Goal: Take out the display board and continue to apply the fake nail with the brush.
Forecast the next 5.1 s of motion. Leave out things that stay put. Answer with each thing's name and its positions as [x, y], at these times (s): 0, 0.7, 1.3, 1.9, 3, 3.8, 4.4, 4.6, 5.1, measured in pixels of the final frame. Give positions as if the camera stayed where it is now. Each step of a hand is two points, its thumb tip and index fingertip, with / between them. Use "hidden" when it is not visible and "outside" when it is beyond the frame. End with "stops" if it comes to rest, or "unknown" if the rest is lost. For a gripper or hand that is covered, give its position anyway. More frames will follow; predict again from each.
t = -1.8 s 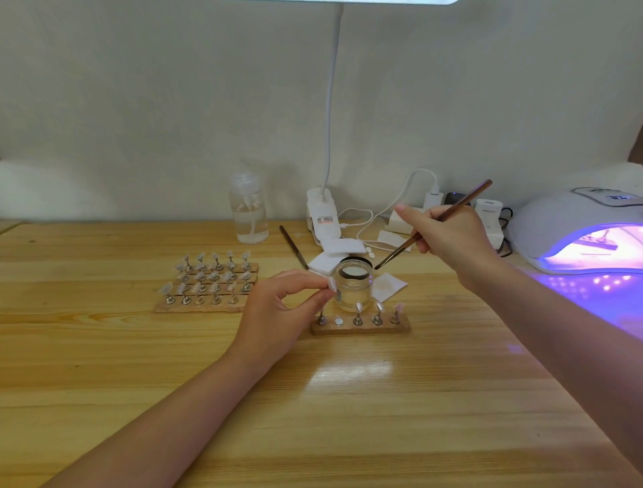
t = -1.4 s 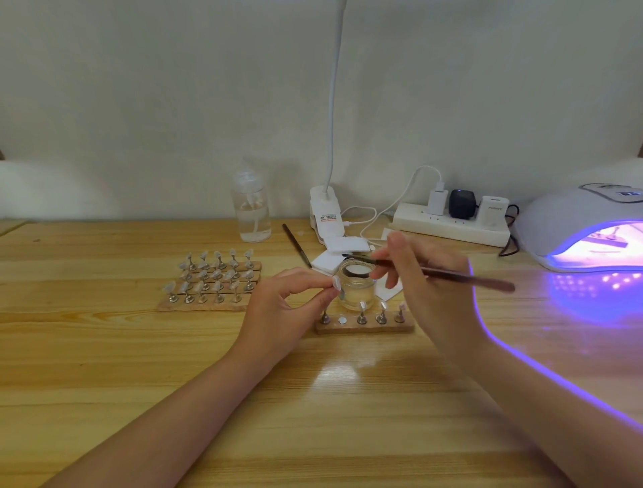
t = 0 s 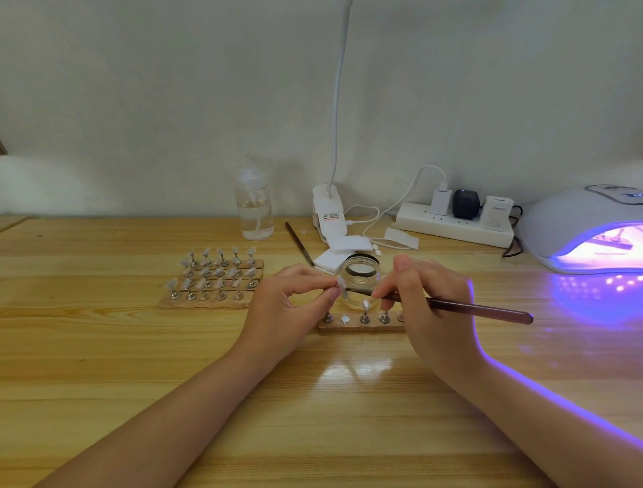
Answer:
brown-handled nail brush: [438, 304] [434, 301] [428, 299] [426, 295] [437, 295] [437, 292] [437, 299] [431, 300] [441, 303]
right hand: [402, 254]/[374, 293] [397, 253]/[369, 295] [394, 252]/[364, 289] [384, 248]/[365, 282] [403, 245]/[371, 289] [393, 248]/[373, 291] [407, 247]/[373, 281] [397, 252]/[367, 284] [409, 250]/[373, 290]

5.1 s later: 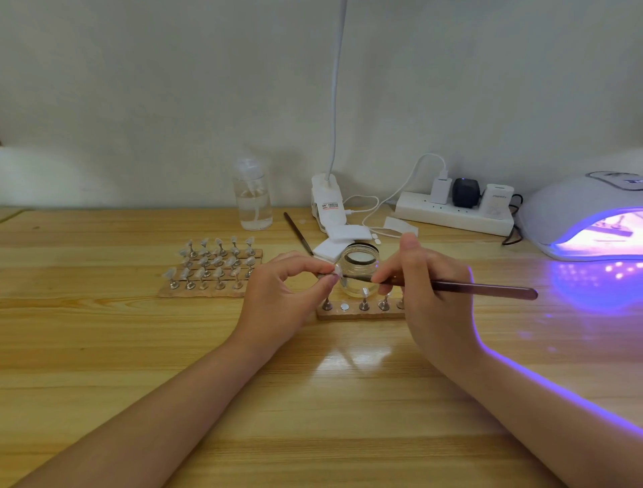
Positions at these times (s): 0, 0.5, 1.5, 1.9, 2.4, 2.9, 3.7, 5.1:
brown-handled nail brush: [440, 286] [428, 294] [425, 288] [439, 289] [431, 290] [425, 289] [421, 290] [439, 284]
right hand: [407, 234]/[372, 274] [386, 245]/[362, 293] [393, 237]/[361, 276] [406, 238]/[372, 283] [400, 243]/[368, 296] [387, 238]/[359, 277] [388, 242]/[358, 279] [406, 233]/[372, 283]

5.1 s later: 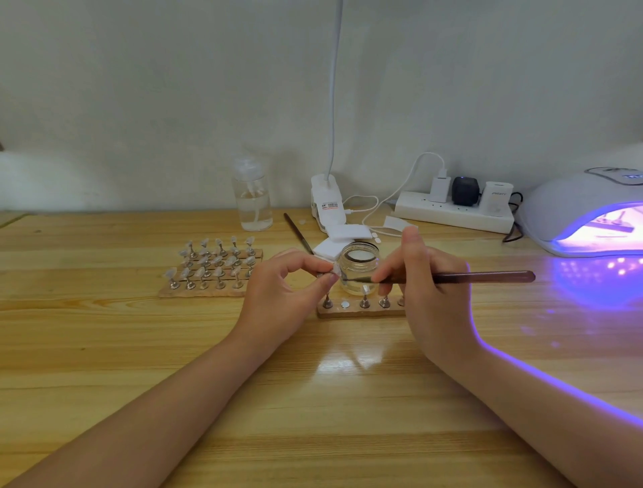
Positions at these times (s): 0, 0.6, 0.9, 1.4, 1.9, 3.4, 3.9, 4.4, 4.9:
left hand: [340, 275]/[340, 272] [340, 275]/[339, 270] [337, 273]/[342, 265] [337, 268]/[345, 255] [338, 268]/[345, 261] [341, 274]/[348, 268] [341, 273]/[349, 268] [340, 275]/[346, 269] [341, 274]/[351, 265]
right hand: [406, 228]/[372, 279] [400, 232]/[361, 277] [410, 225]/[372, 271] [402, 228]/[368, 262] [394, 226]/[363, 262] [400, 221]/[368, 262] [412, 220]/[372, 269] [395, 220]/[364, 268] [403, 217]/[369, 261]

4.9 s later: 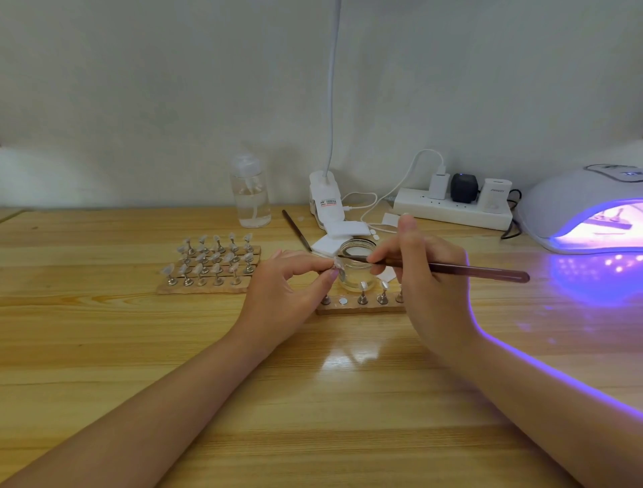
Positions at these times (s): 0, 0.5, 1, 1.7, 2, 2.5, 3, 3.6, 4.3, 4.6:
brown-handled nail brush: [434, 267] [444, 264] [433, 270] [428, 268] [435, 267] [452, 257] [447, 260] [455, 255] [397, 284] [394, 288]
fake nail on small metal stand: [337, 266] [336, 264] [333, 262] [330, 262] [331, 263] [345, 280] [347, 286] [347, 291] [340, 292] [340, 292]
left hand: [339, 270]/[349, 261] [339, 269]/[344, 256] [338, 267]/[342, 253] [337, 270]/[341, 262] [339, 272]/[341, 264] [352, 287]/[351, 285] [355, 295]/[352, 285] [357, 301]/[352, 271] [356, 307]/[350, 270] [355, 306]/[351, 271]
right hand: [400, 213]/[367, 257] [410, 211]/[373, 264] [396, 221]/[361, 266] [402, 221]/[359, 263] [406, 218]/[365, 266] [437, 211]/[396, 243] [426, 216]/[391, 245] [450, 206]/[389, 237] [354, 293]/[356, 272] [353, 294]/[352, 276]

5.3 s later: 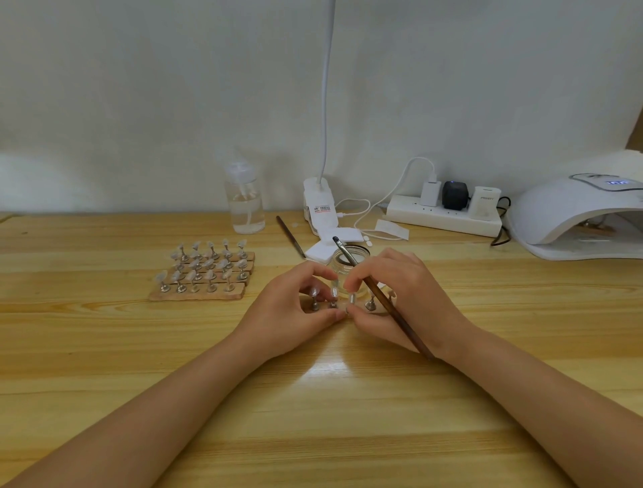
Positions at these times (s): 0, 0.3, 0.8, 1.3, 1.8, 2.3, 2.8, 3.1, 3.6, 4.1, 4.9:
brown-handled nail brush: [383, 299] [387, 295] [387, 291] [438, 256] [406, 223] [370, 226] [413, 209] [419, 213] [432, 210] [446, 221] [420, 293]
fake nail on small metal stand: [352, 300] [350, 293] [345, 284] [338, 276] stops
left hand: [347, 314]/[343, 279] [357, 310]/[359, 277] [347, 293]/[357, 280] [336, 284]/[345, 265] [334, 282]/[345, 266] stops
right hand: [348, 306]/[344, 288] [347, 293]/[346, 278] [341, 283]/[344, 265] [408, 220]/[376, 222] [365, 206]/[380, 231] [330, 218]/[353, 237] [386, 187]/[399, 218] [393, 191]/[407, 220] [410, 189]/[421, 212] [425, 195]/[426, 221] [380, 251]/[362, 275]

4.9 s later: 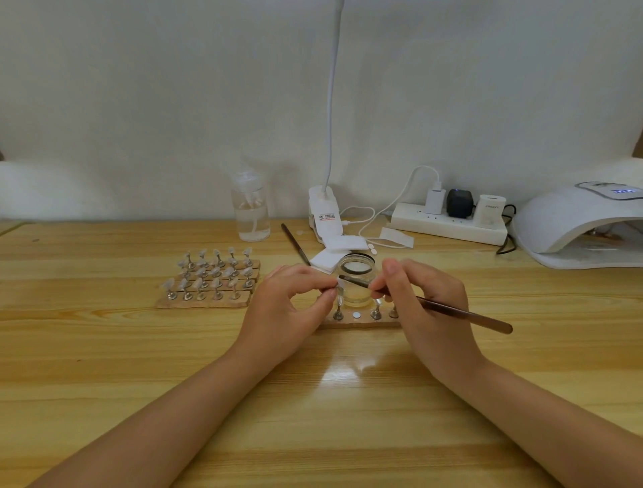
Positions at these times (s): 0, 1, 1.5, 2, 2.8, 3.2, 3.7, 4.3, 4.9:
brown-handled nail brush: [426, 303] [438, 306] [423, 304] [420, 306] [422, 304] [427, 305] [422, 303] [443, 301] [425, 309]
right hand: [386, 261]/[368, 285] [401, 259]/[379, 292] [388, 260]/[368, 291] [389, 259]/[366, 286] [391, 258]/[366, 286] [392, 258]/[368, 294] [390, 258]/[367, 288] [411, 255]/[381, 291] [392, 261]/[367, 284]

